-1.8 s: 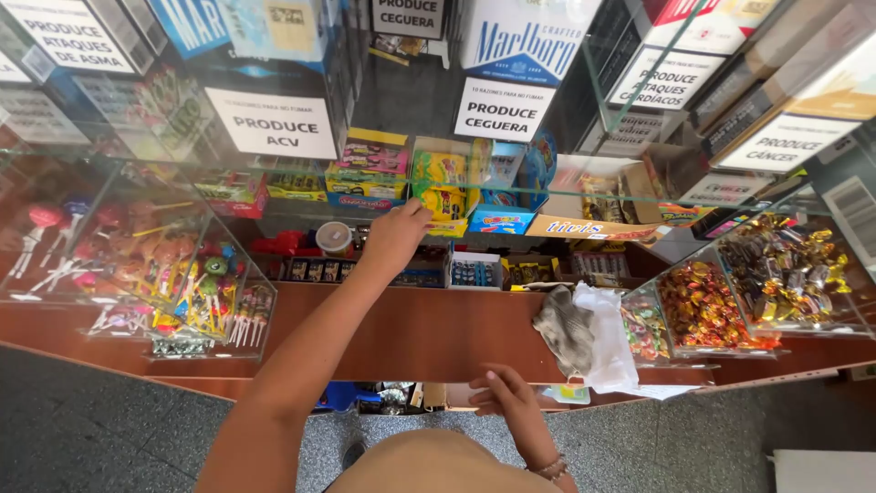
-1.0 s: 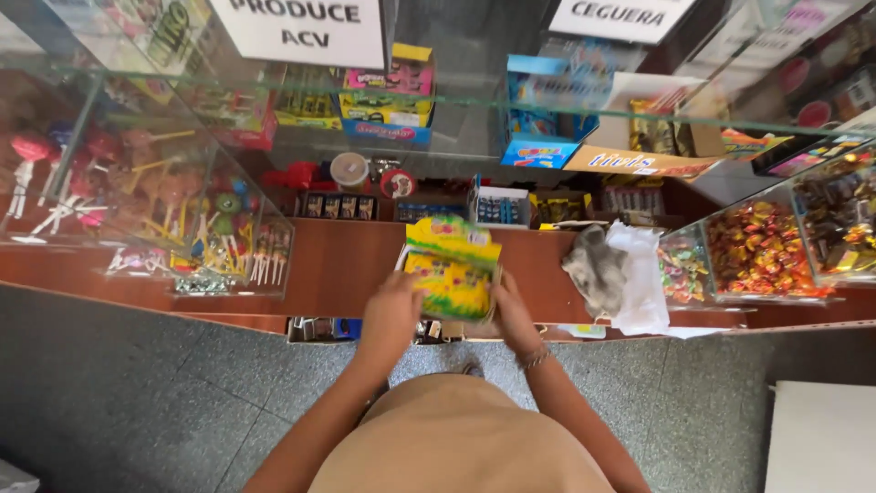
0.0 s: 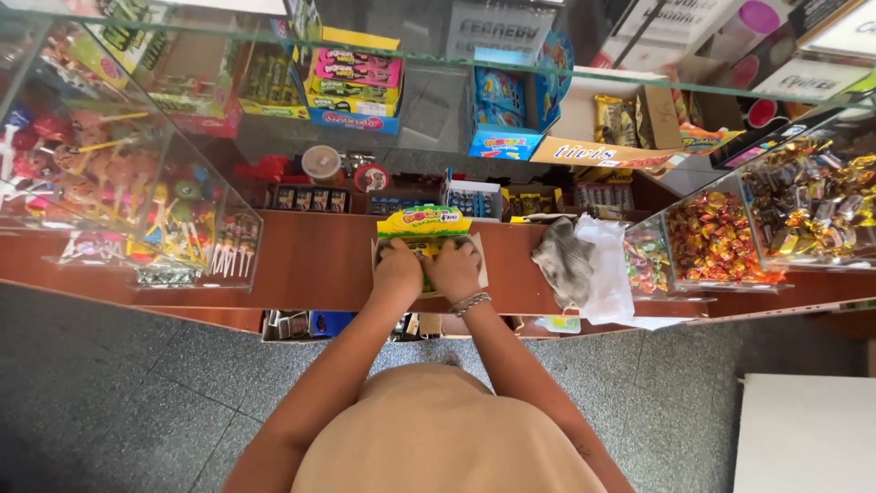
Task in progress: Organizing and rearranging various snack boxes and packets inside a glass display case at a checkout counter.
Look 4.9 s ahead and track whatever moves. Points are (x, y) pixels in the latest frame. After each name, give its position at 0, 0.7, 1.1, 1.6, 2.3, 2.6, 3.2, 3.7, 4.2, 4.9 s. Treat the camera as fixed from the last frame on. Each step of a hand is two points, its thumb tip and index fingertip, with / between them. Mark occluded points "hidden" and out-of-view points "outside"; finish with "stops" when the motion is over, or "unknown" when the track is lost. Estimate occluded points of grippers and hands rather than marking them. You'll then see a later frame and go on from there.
yellow and green candy display box: (426, 251) (384, 248) (384, 248) (384, 248) (384, 248) (384, 248) (434, 245) (461, 250) (480, 251) (474, 254)
bunch of yellow candy packets: (427, 260) (383, 256) (424, 259) (394, 252) (313, 250) (315, 249) (315, 261) stops
yellow candy packet: hidden hidden hidden hidden (364, 223) (364, 223) (374, 228) (377, 243) stops
left hand: (408, 279)/(395, 250) (376, 259)/(342, 219) (418, 257)/(391, 230) (376, 251)/(344, 203) (291, 265)/(245, 215) (307, 259)/(309, 233) (387, 264)/(389, 242) (459, 262)/(470, 242) (468, 271)/(472, 255) (457, 283)/(462, 258)
right hand: (423, 257)/(449, 250) (374, 254)/(401, 234) (409, 254)/(434, 230) (376, 241)/(406, 216) (313, 248)/(328, 223) (322, 249)/(324, 228) (461, 292)/(464, 288) (474, 296)/(476, 295) (483, 295)/(481, 300) (484, 294)/(484, 295)

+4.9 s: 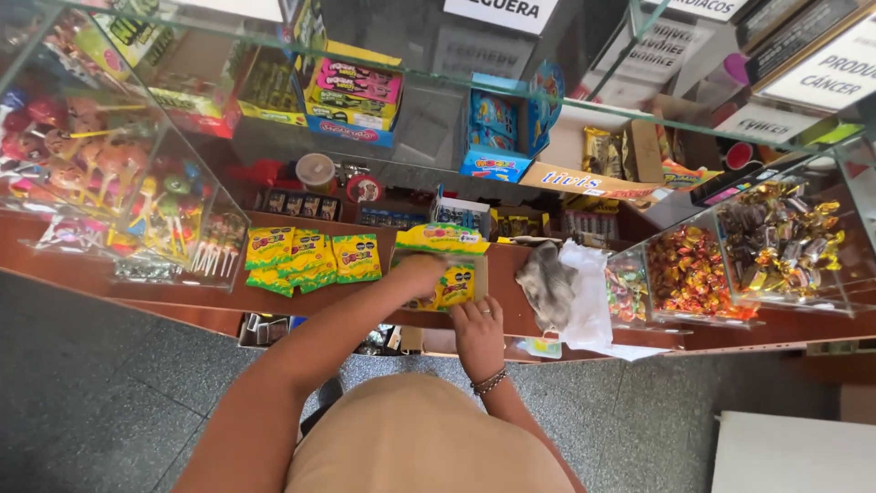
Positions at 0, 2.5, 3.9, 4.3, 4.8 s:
yellow and green candy display box: (438, 270) outside (465, 267) stops
gray cleaning cloth: (546, 285) (546, 285) (546, 285) (536, 276) (556, 309)
yellow candy packet: hidden (384, 280) (451, 332) (458, 302) (462, 338)
left hand: (430, 299)/(437, 276) (444, 354)/(451, 350) (451, 333)/(456, 312) (459, 312)/(446, 284) (442, 310)/(452, 302)
right hand: (454, 312)/(454, 313) outside/(737, 440) (506, 258)/(519, 242) (562, 269)/(563, 265) (629, 289)/(605, 281)

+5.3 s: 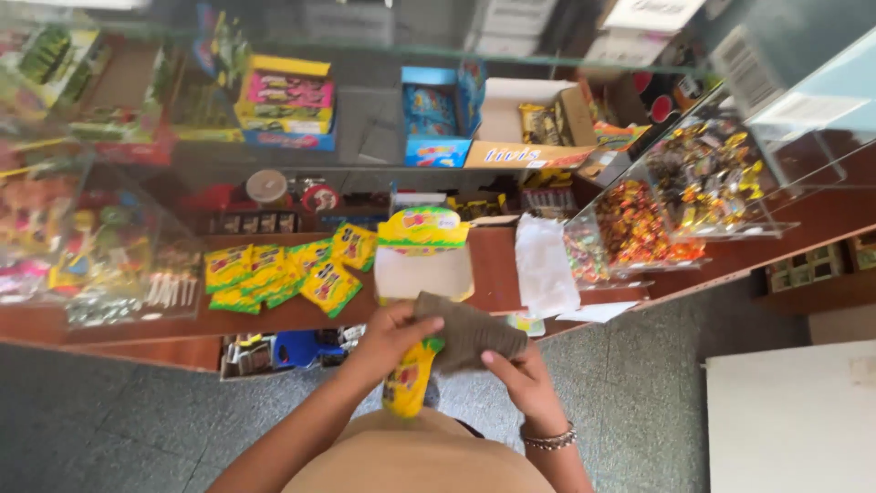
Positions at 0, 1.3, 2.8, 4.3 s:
gray cleaning cloth: (468, 336) (374, 362) (546, 344) (365, 266)
yellow candy packet: (409, 377) hidden (411, 265) (411, 265)
yellow candy packet: (353, 246) (353, 246) (359, 236) (353, 303)
left hand: (439, 324)/(448, 315) (374, 363)/(389, 342) (392, 261)/(393, 242) (353, 304)/(351, 307)
right hand: (491, 351)/(481, 351) (356, 416)/(360, 379) (544, 332)/(546, 318) (359, 282)/(362, 235)

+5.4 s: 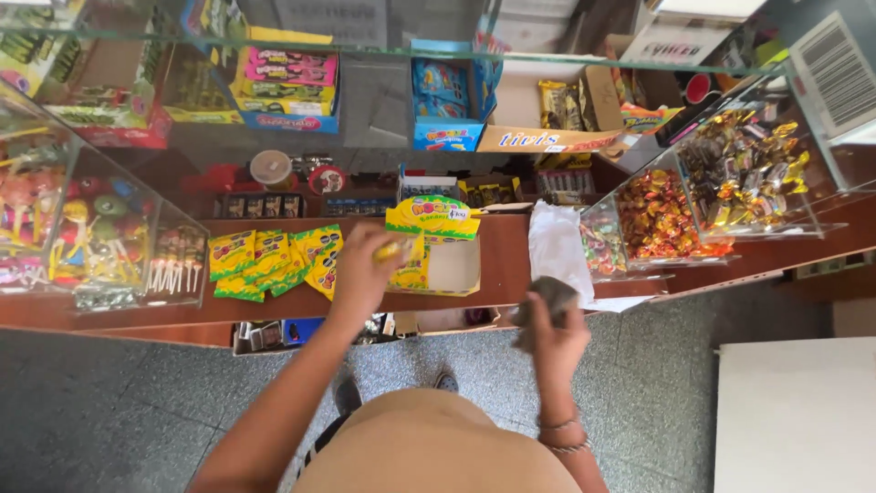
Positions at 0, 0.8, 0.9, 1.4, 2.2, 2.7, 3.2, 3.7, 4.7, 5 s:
gray cleaning cloth: (545, 310) (544, 360) (541, 357) (535, 357) (507, 344) (371, 314) (417, 269) (433, 305) (440, 355) (518, 374)
yellow candy packet: (391, 251) (459, 266) stops
yellow candy packet: (326, 274) (326, 274) (326, 274) (326, 274) (330, 262) (349, 290) (374, 327) (399, 343) (397, 291) (426, 260)
left hand: (415, 257)/(406, 240) (448, 278)/(455, 266) (449, 279)/(455, 267) (447, 271)/(450, 256) (322, 260)/(318, 256) (369, 320)/(386, 314) (353, 334)/(370, 330) (386, 335)/(384, 353) (382, 274)/(381, 276) (406, 255)/(417, 246)
right hand: (531, 300)/(543, 298) (561, 343)/(547, 335) (558, 339)/(543, 330) (552, 338)/(536, 327) (519, 341)/(519, 320) (373, 339)/(370, 290) (432, 265)/(430, 266) (423, 310)/(422, 299) (437, 340)/(437, 335) (528, 354)/(521, 348)

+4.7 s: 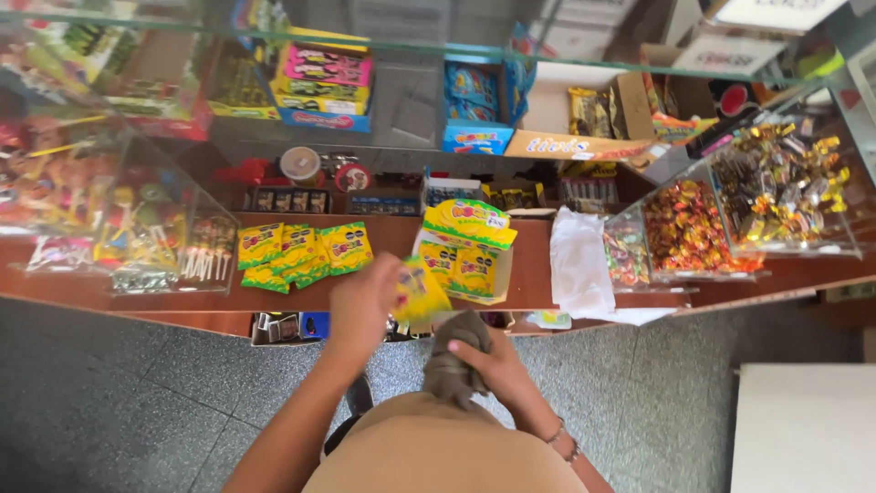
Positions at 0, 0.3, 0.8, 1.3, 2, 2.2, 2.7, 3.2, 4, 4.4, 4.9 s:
gray cleaning cloth: (456, 356) (533, 380) (553, 384) (540, 370) (522, 364) (516, 360) (471, 342) (496, 305) (479, 298) (580, 375) (604, 392)
yellow candy packet: (418, 290) (444, 262) (474, 269) (474, 270) stops
yellow candy packet: (259, 244) (259, 244) (259, 244) (259, 244) (276, 233) (262, 214) (470, 305) (422, 296) (435, 310) (437, 263) (450, 260)
left hand: (403, 272)/(402, 275) (426, 256)/(438, 247) (442, 280)/(459, 274) (461, 291)/(450, 278) (291, 235)/(260, 226) (257, 238)/(254, 222) (441, 339)/(462, 294) (396, 279)/(416, 275) (397, 300)/(424, 288) (420, 239)/(435, 233) (468, 262)/(467, 248)
right hand: (454, 341)/(453, 336) (544, 360)/(537, 353) (566, 367)/(554, 356) (553, 358)/(543, 341) (536, 361)/(534, 347) (531, 356)/(530, 345) (468, 296)/(461, 279) (517, 299)/(511, 286) (467, 300)/(469, 292) (582, 362)/(584, 369) (619, 387)/(615, 371)

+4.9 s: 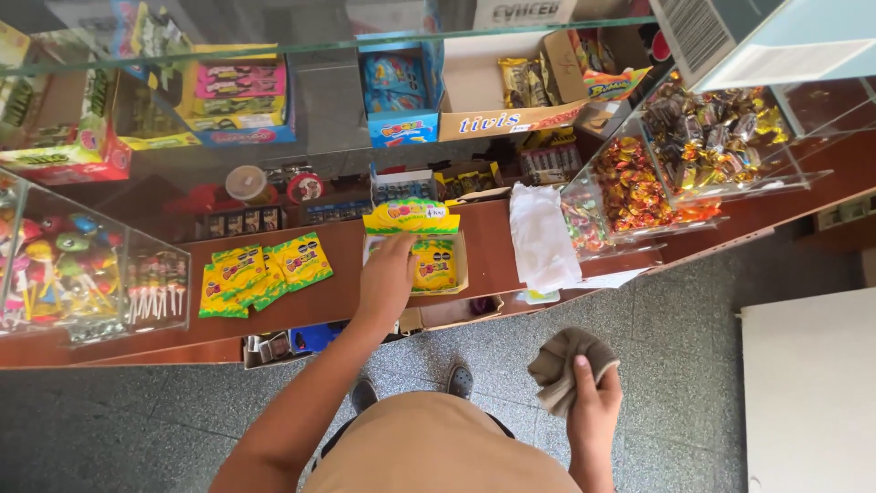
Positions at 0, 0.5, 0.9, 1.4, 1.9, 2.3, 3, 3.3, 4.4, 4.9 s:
gray cleaning cloth: (568, 367) (539, 348) (543, 353) (496, 334) (321, 313) (384, 279) (423, 310) (441, 317) (548, 351) (542, 340)
yellow candy packet: (239, 267) (239, 267) (239, 267) (219, 246) (287, 276) (344, 301) (374, 324) (361, 303) (401, 265) (396, 265)
left hand: (417, 258)/(415, 243) (432, 279)/(428, 265) (313, 285)/(320, 269) (201, 253)/(199, 258) (318, 308)/(324, 296) (307, 309)/(307, 316) (350, 310)/(373, 301) (336, 307)/(359, 297) (386, 253)/(390, 227) (430, 297)/(423, 268)
right hand: (580, 360)/(578, 344) (555, 338)/(544, 319) (552, 350)/(546, 319) (501, 367)/(513, 333) (325, 328)/(321, 275) (384, 291)/(383, 302) (396, 315)/(405, 296) (425, 344)/(418, 304) (554, 350)/(549, 340) (550, 337)/(545, 329)

